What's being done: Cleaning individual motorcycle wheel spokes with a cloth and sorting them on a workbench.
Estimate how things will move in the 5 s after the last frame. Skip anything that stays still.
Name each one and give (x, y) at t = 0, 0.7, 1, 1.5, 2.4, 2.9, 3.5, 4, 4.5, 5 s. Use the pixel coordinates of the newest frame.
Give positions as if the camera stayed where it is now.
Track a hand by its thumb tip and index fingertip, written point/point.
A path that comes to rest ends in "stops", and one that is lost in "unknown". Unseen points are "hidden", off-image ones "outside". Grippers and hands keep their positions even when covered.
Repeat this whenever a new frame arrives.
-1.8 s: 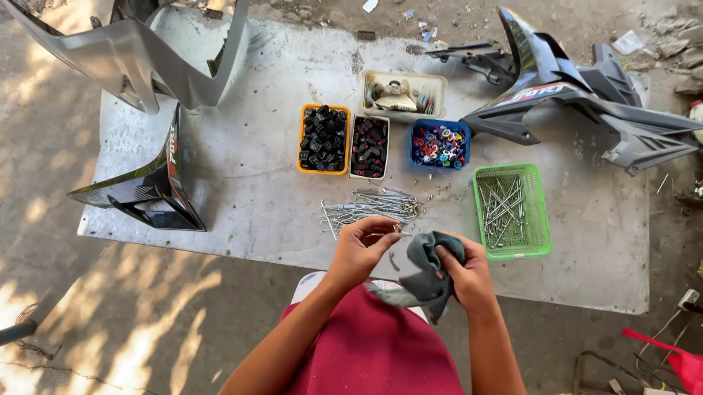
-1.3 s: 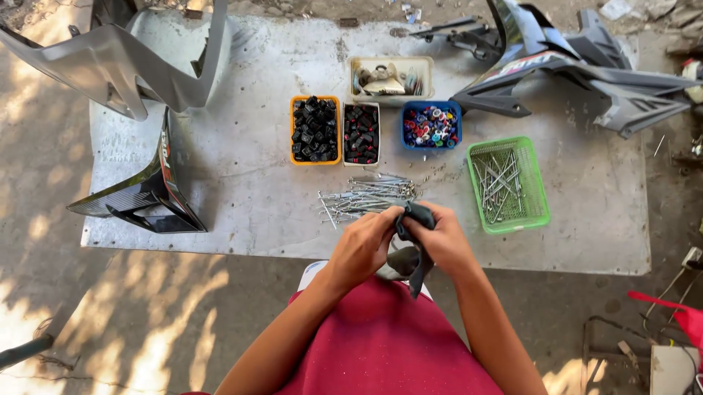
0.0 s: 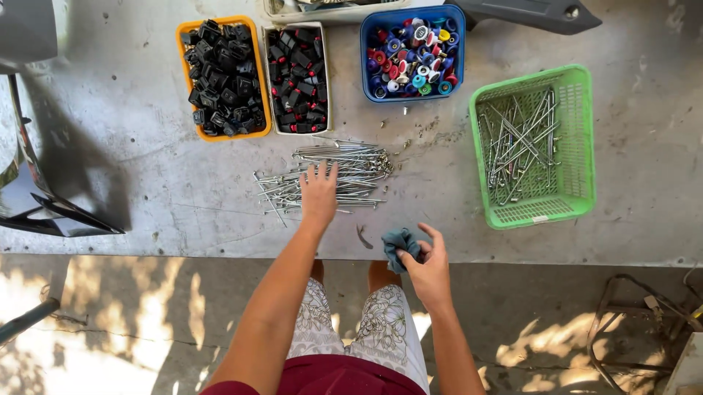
blue-grey cloth: (400, 248) (371, 265) (340, 284) (333, 352) outside (353, 356) (418, 328) (408, 295) (385, 259) (371, 261)
metal wheel spoke: hidden (320, 224) (334, 296) (312, 373) outside outside (467, 223) hidden hidden hidden
left hand: (328, 188)/(335, 165) (316, 227)/(320, 230) (311, 317)/(320, 331) (288, 392)/outside (100, 393)/outside (1, 379)/outside (471, 184)/(477, 185) (408, 165)/(406, 154) (342, 195)/(344, 192) (333, 188)/(335, 184)
right hand: (401, 255)/(420, 226) (380, 254)/(384, 250) (345, 283)/(336, 283) (383, 329)/(380, 320) outside (465, 306)/(426, 316) (421, 271)/(424, 271) (420, 242)/(408, 251) (396, 234)/(393, 235) (382, 238)/(377, 236)

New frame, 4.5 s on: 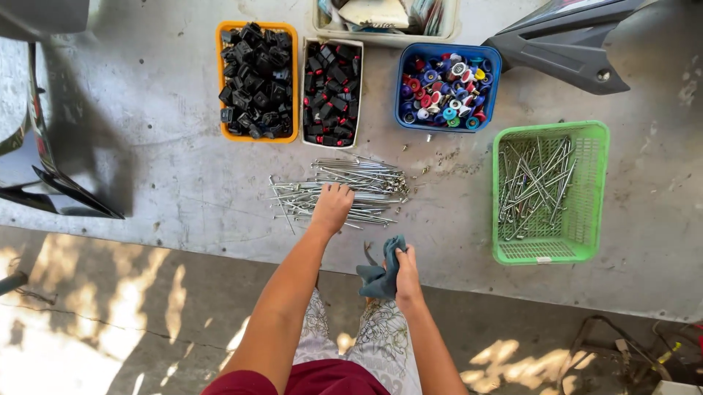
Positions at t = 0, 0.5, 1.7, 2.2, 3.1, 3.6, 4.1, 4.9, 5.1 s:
blue-grey cloth: (383, 272) (369, 272) outside outside outside (452, 370) (432, 292) (448, 258) (502, 298)
metal wheel spoke: hidden hidden outside outside outside (424, 230) (566, 197) hidden hidden
left hand: (344, 200)/(348, 197) (337, 191)/(339, 187) outside outside/(330, 385) outside (417, 200)/(416, 203) (494, 202)/(465, 191) (345, 208)/(348, 200) (351, 234)/(351, 230)
right hand: (398, 247)/(395, 248) (383, 249)/(378, 247) (346, 393)/outside outside outside (460, 350)/(477, 315) (433, 282)/(456, 262) (468, 286)/(500, 256) (459, 311)/(499, 272)

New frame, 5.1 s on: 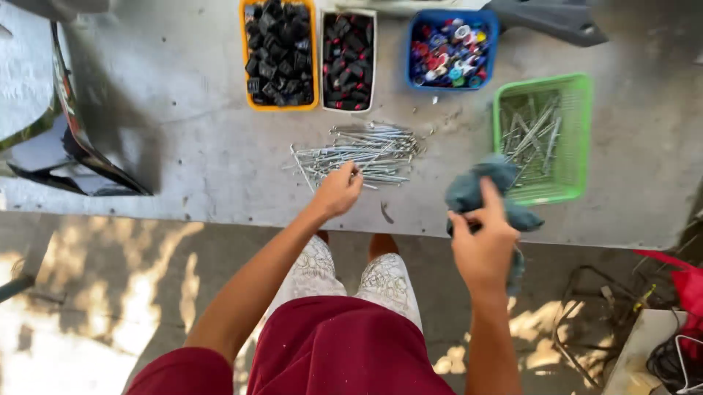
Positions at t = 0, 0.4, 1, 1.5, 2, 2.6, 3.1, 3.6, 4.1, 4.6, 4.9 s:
blue-grey cloth: (489, 201) (432, 294) (442, 387) (454, 251) (434, 295) (444, 289) (370, 326) (440, 295) (504, 276) (454, 245) (443, 231)
metal wheel spoke: (367, 163) (437, 254) (559, 343) (476, 267) (487, 262) (504, 247) (396, 260) (455, 259) (420, 200) hidden hidden
left hand: (359, 179)/(358, 178) (412, 290)/(405, 287) outside/(458, 394) (402, 316)/(404, 302) (461, 381)/(441, 322) (420, 370)/(428, 353) (412, 195)/(444, 228) (472, 266)/(484, 283) (425, 152)/(436, 151) (505, 114)/(496, 115) (381, 141)/(382, 133)
right hand: (455, 217)/(486, 181) (461, 288)/(473, 251) outside/(444, 302) (525, 248)/(492, 225) (464, 247)/(438, 240) (500, 236)/(474, 221) (406, 302)/(386, 328) (496, 258)/(464, 281) (539, 242)/(517, 253) (465, 220)/(454, 223) (451, 207)/(441, 214)

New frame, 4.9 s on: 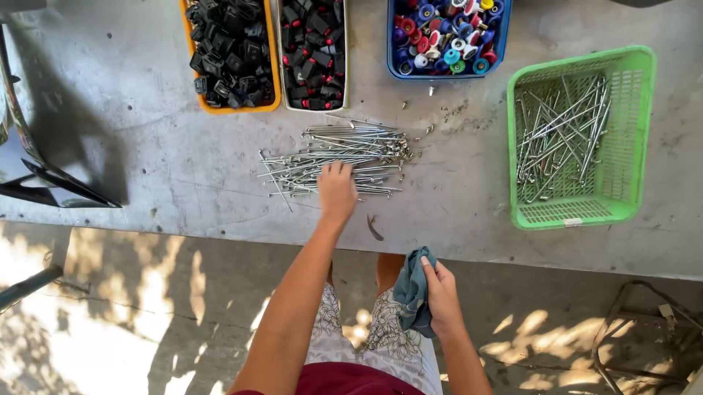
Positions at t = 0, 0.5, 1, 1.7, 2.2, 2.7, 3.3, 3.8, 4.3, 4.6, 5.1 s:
blue-grey cloth: (414, 291) (392, 280) (373, 273) (333, 308) (339, 394) (371, 380) (389, 305) (359, 250) (354, 261) (343, 259) (346, 262)
metal wheel spoke: hidden (368, 178) (373, 282) (361, 323) (349, 363) (303, 352) (535, 173) hidden hidden hidden hidden
metal wheel spoke: hidden hidden hidden hidden hidden hidden hidden (357, 209) (349, 207) (342, 233) (345, 262)
left hand: (351, 178)/(351, 169) (347, 191)/(345, 195) (329, 339)/(331, 343) (345, 323)/(360, 306) (333, 384)/(355, 390) (283, 260)/(310, 272) (435, 169)/(408, 161) (337, 229)/(335, 224) (330, 234)/(332, 230) (317, 261)/(325, 256) (312, 283)/(321, 276)
right hand: (425, 262)/(413, 269) (405, 246)/(396, 254) (412, 260)/(386, 258) (348, 318)/(338, 301) (340, 349)/(327, 351) (406, 337)/(392, 359) (407, 269)/(390, 288) (379, 218)/(366, 229) (375, 233)/(364, 238) (360, 235)/(351, 243) (367, 250)/(354, 249)

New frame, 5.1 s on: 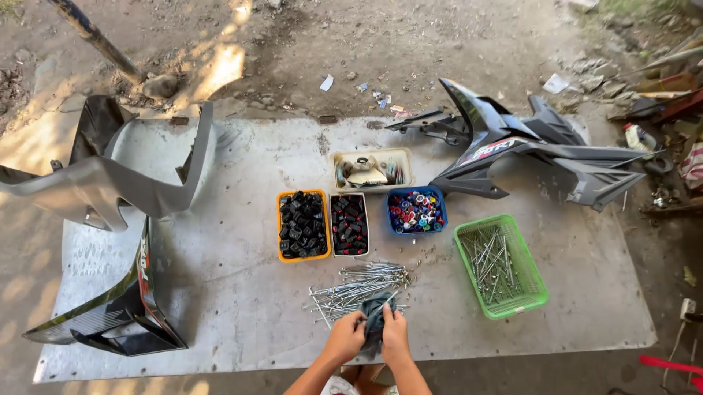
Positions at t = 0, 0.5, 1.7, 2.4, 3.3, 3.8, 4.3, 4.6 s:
blue-grey cloth: (376, 320) (370, 306) (346, 328) (362, 323) (361, 317) (402, 304) (436, 301) (435, 327)
metal wheel spoke: (380, 307) hidden (346, 282) hidden hidden (420, 287) (415, 314) (427, 274)
left hand: (361, 327)/(365, 323) (368, 312)/(365, 307) (345, 269)/(355, 275) (366, 291)/(374, 296) (364, 280)/(374, 283) (392, 317)/(385, 301) (399, 335)/(399, 344) (406, 309)/(410, 313)
right hand: (388, 307)/(379, 310) (379, 293)/(369, 291) (353, 311)/(348, 320) (368, 301)/(359, 300) (370, 298)/(360, 299) (426, 282)/(419, 280) (484, 277)/(473, 281) (428, 300)/(424, 301)

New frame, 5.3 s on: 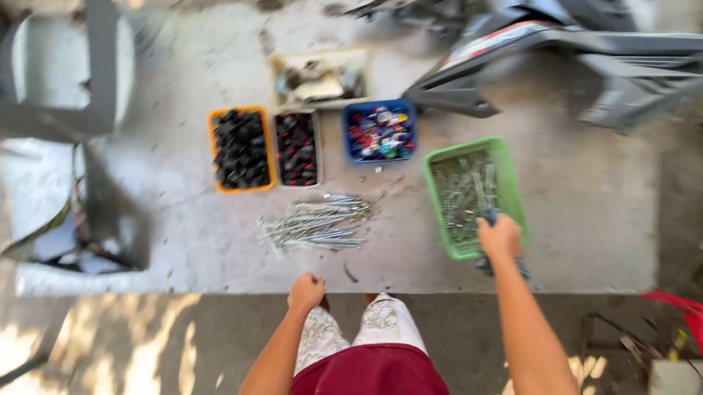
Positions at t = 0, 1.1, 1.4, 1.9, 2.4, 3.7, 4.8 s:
blue-grey cloth: (497, 247) (342, 310) (301, 316) (315, 334) (326, 348) (331, 352) (476, 279)
metal wheel spoke: hidden (312, 245) (304, 296) (301, 342) (356, 304) (312, 289) (312, 261)
left hand: (323, 280)/(316, 284) (304, 264)/(304, 268) (286, 330)/(287, 325) (288, 365)/(294, 377) (331, 335)/(345, 336) (315, 284)/(324, 285) (307, 291)/(316, 281)
right hand: (483, 221)/(494, 225) (345, 285)/(349, 288) (308, 326)/(309, 293) (334, 318)/(327, 300) (336, 344)/(327, 324) (326, 321)/(323, 329) (454, 247)/(474, 257)

